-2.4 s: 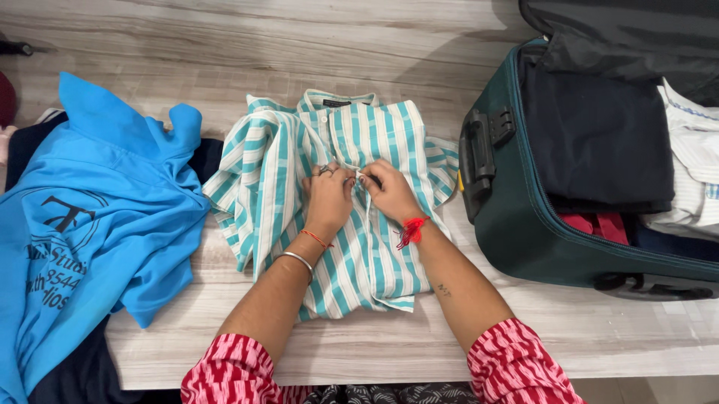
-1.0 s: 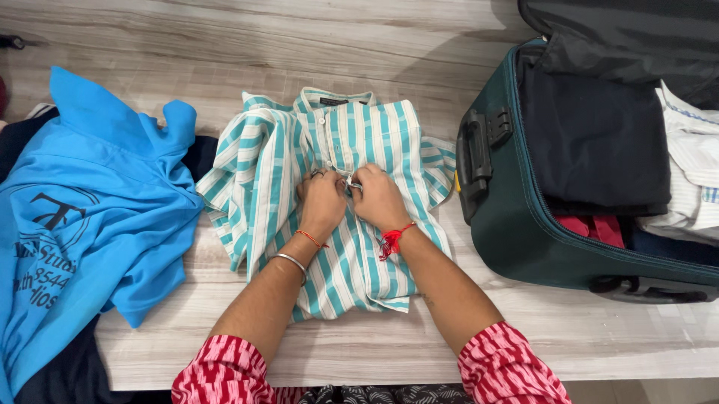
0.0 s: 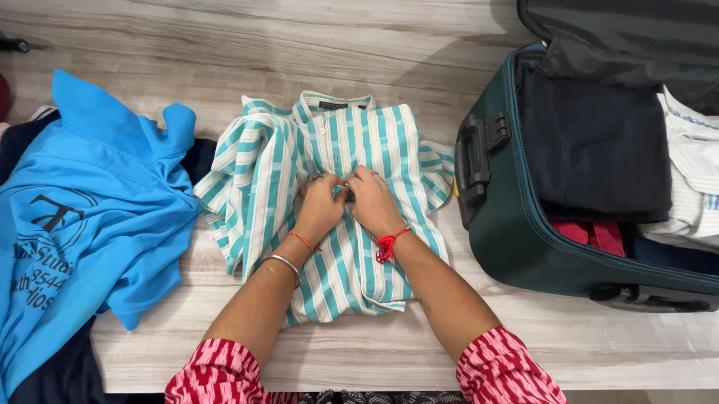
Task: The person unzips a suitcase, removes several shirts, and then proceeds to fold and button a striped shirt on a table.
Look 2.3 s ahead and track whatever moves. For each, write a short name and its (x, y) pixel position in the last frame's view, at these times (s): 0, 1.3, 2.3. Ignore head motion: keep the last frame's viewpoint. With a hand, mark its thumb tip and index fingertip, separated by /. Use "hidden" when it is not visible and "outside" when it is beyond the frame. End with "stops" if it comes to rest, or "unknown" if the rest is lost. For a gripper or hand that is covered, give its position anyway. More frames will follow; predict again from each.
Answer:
left hand: (345, 190)/(342, 185) (337, 172)/(332, 173) (349, 201)/(359, 191)
right hand: (354, 196)/(348, 186) (368, 165)/(371, 169) (370, 227)/(366, 218)

